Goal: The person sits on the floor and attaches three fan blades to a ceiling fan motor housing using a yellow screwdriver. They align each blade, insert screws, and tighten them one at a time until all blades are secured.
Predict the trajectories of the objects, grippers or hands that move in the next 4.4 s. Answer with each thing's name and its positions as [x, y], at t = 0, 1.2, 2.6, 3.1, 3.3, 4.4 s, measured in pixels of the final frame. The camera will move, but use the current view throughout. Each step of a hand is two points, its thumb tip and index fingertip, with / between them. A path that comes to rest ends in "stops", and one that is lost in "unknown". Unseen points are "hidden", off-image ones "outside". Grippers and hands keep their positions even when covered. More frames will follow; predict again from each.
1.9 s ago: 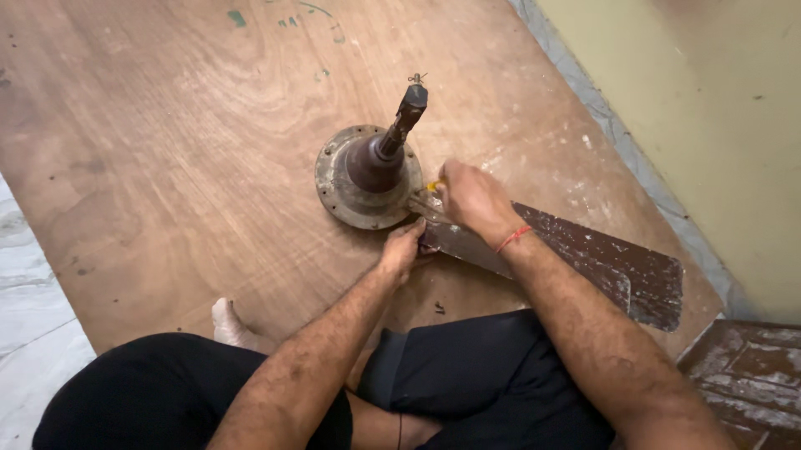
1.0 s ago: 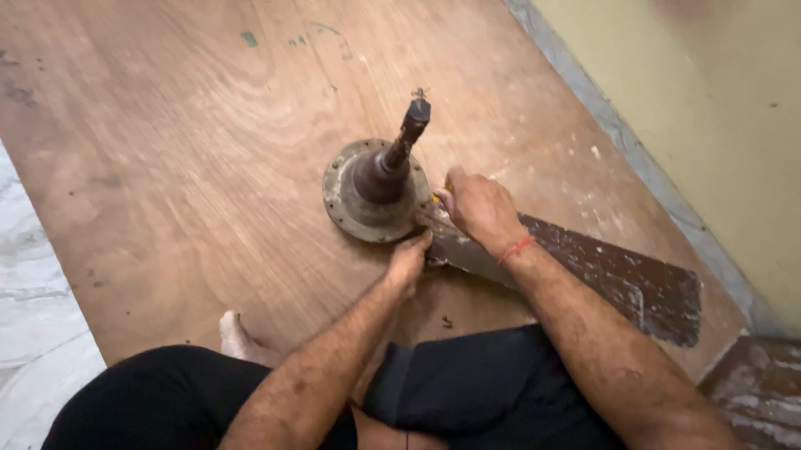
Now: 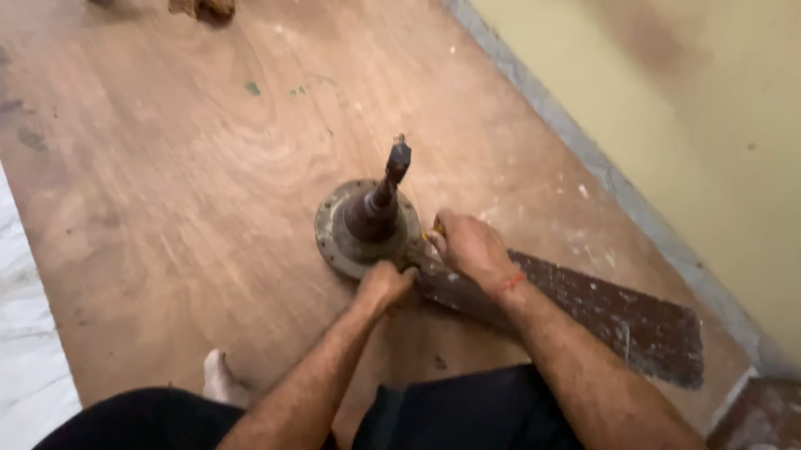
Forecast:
yellow screwdriver: [432, 233] [439, 295] [451, 255] [493, 237] [497, 227] [496, 237]
brown paint-flecked fan blade: [544, 310] [534, 316] [410, 158] stops
brown paint-flecked fan blade: [636, 323] [636, 323] [636, 323] [636, 323] [636, 323] [578, 318]
left hand: [417, 270]/[397, 279] [381, 242]/[376, 199] [398, 220]/[355, 192] [397, 208]/[340, 198] [400, 209]/[338, 200] [347, 229]/[310, 210]
right hand: [429, 234]/[440, 229] [440, 283]/[455, 282] [457, 243]/[461, 252] [488, 227]/[488, 235] [494, 234]/[495, 241] [491, 249]/[498, 242]

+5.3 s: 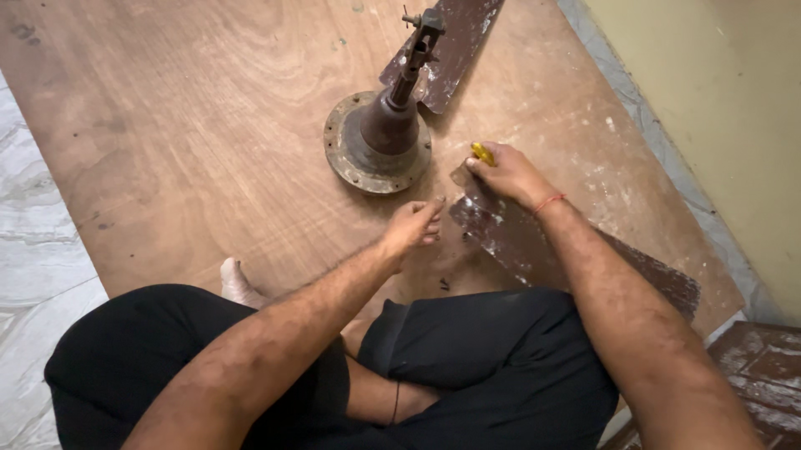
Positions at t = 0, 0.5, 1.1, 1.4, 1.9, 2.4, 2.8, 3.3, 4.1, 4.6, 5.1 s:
yellow screwdriver: [482, 154] [454, 158] [492, 188] [492, 185] [491, 179] [562, 146] [552, 173] [551, 169] [540, 167] [534, 180] [499, 180]
brown paint-flecked fan blade: [526, 244] [489, 245] [468, 227] [466, 233] [477, 236] [544, 218] [533, 236] [528, 233] [518, 227] [522, 238] [523, 254]
left hand: [441, 196]/[437, 212] [434, 201]/[441, 202] [406, 174]/[422, 176] [406, 191]/[429, 195] [420, 192]/[437, 199] [468, 142]/[483, 148] [462, 174]/[466, 170] [475, 246]/[468, 240] [444, 235]/[441, 230] [445, 235]/[442, 235] [453, 210]/[455, 213]
right hand: [471, 162]/[476, 161] [441, 168]/[447, 173] [495, 203]/[494, 192] [478, 201]/[477, 200] [499, 193]/[495, 188] [539, 157]/[542, 162] [533, 188]/[538, 195] [535, 181]/[542, 196] [524, 178]/[525, 188] [521, 191]/[528, 198] [486, 201]/[487, 198]

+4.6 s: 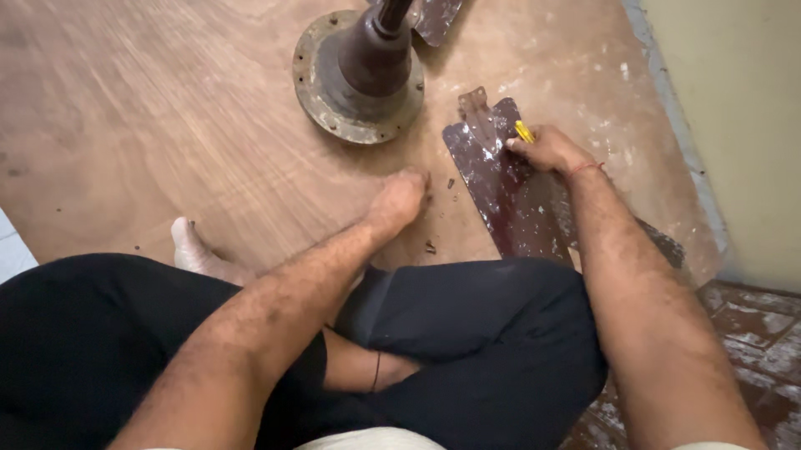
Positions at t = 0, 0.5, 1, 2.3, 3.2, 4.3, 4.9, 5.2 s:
yellow screwdriver: [523, 131] [491, 129] [462, 140] [453, 143] [433, 177] [451, 143] [457, 116] [451, 119]
brown paint-flecked fan blade: [507, 194] [512, 210] stops
small dark screw: hidden [440, 165] [445, 162] [440, 166] [421, 173] [428, 173] stops
small dark screw: [451, 183] [451, 183] [451, 183] [451, 183] hidden hidden [426, 134] [426, 133]
left hand: [428, 188]/[425, 188] [438, 161]/[440, 165] [440, 160]/[443, 161] [437, 161]/[437, 170] [415, 175]/[411, 170] [433, 206]/[431, 204] [409, 128]/[412, 132] [410, 129]/[411, 131]
right hand: [509, 143]/[514, 151] [476, 152]/[476, 148] [452, 162]/[456, 153] [446, 168]/[450, 149] [446, 175]/[443, 175] [450, 166]/[452, 156] [437, 136]/[442, 129] [436, 135]/[438, 127]

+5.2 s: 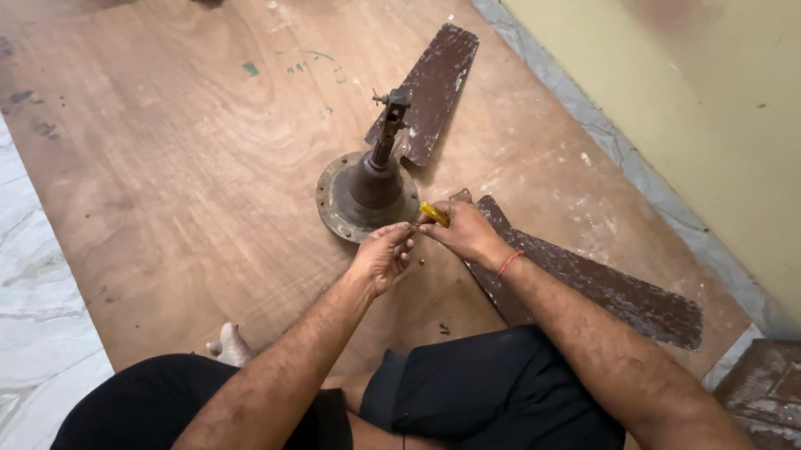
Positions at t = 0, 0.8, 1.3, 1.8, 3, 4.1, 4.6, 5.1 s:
yellow screwdriver: [434, 214] [435, 213] [439, 217] [487, 184] [525, 167] [494, 220] [487, 223] [488, 219]
brown paint-flecked fan blade: [511, 285] [511, 285] [511, 285] [505, 267] [498, 247] [485, 260] [483, 264] [482, 257]
left hand: [405, 224]/[406, 226] [411, 225]/[409, 223] [417, 234]/[411, 232] [442, 260]/[441, 266] [444, 223]/[452, 219] [332, 202]/[334, 206] [338, 213]/[341, 209] [380, 242]/[376, 248]
right hand: [423, 228]/[425, 221] [421, 230]/[423, 229] [425, 235]/[428, 236] [469, 197]/[472, 195] [504, 179]/[505, 181] [485, 237]/[492, 243] stops

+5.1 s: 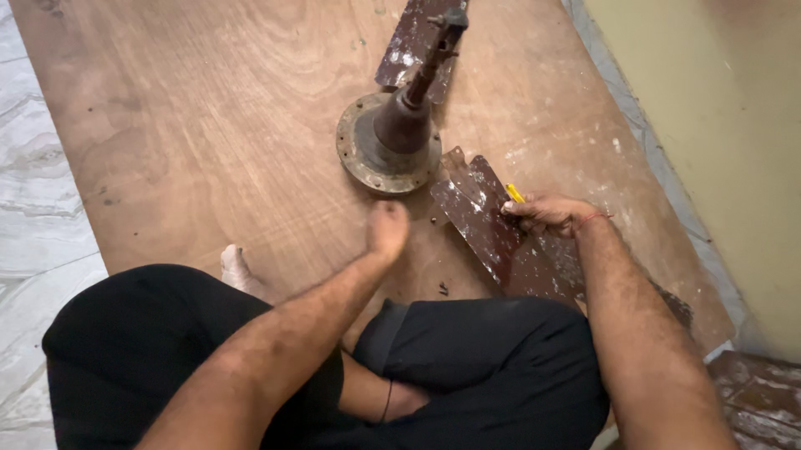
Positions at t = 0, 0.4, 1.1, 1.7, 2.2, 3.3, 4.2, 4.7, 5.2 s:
yellow screwdriver: [514, 195] [511, 199] [498, 204] [496, 207] [501, 194] [444, 164] [437, 167] [430, 168] [439, 165]
brown paint-flecked fan blade: [498, 233] [495, 238] [491, 245] [497, 250] [508, 249] [488, 249] stops
left hand: [399, 200]/[392, 205] [432, 229]/[428, 221] [397, 212]/[388, 203] [431, 190]/[440, 204] [431, 193]/[436, 196] stops
right hand: [506, 208]/[510, 214] [502, 214]/[504, 220] [489, 218]/[497, 224] [490, 220]/[498, 228] [490, 207]/[497, 216] [441, 174]/[440, 163] [441, 176]/[437, 166] [433, 174]/[436, 171] [434, 178]/[441, 164]

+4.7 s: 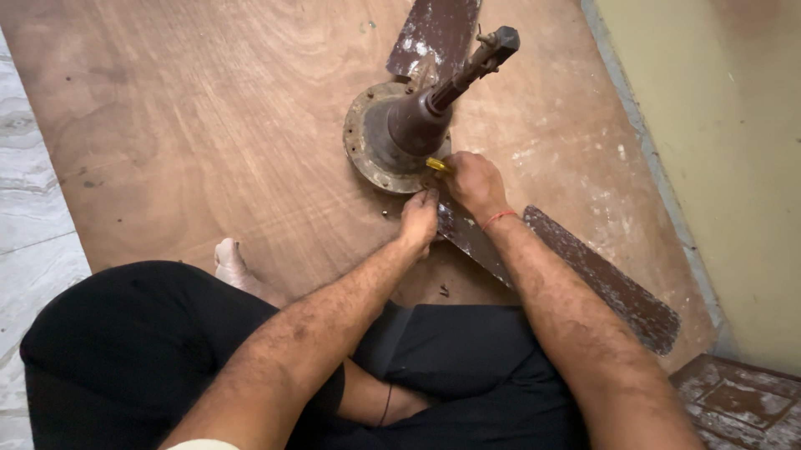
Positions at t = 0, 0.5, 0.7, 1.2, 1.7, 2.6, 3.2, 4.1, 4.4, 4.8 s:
yellow screwdriver: [438, 165] [447, 162] [438, 165] [442, 166] [407, 190] [349, 221] [467, 162] [437, 171] [434, 173] [424, 176]
brown paint-flecked fan blade: [488, 250] [491, 248] [488, 249] [488, 249] [489, 254] [515, 243] [499, 252] [489, 256] stops
right hand: [440, 172]/[444, 168] [441, 176]/[449, 161] [443, 174]/[444, 166] [441, 176]/[448, 169] [421, 196]/[416, 189] [369, 218]/[370, 220] [452, 179]/[453, 178] [440, 181]/[438, 167] [441, 183]/[434, 168] [437, 184]/[430, 179]

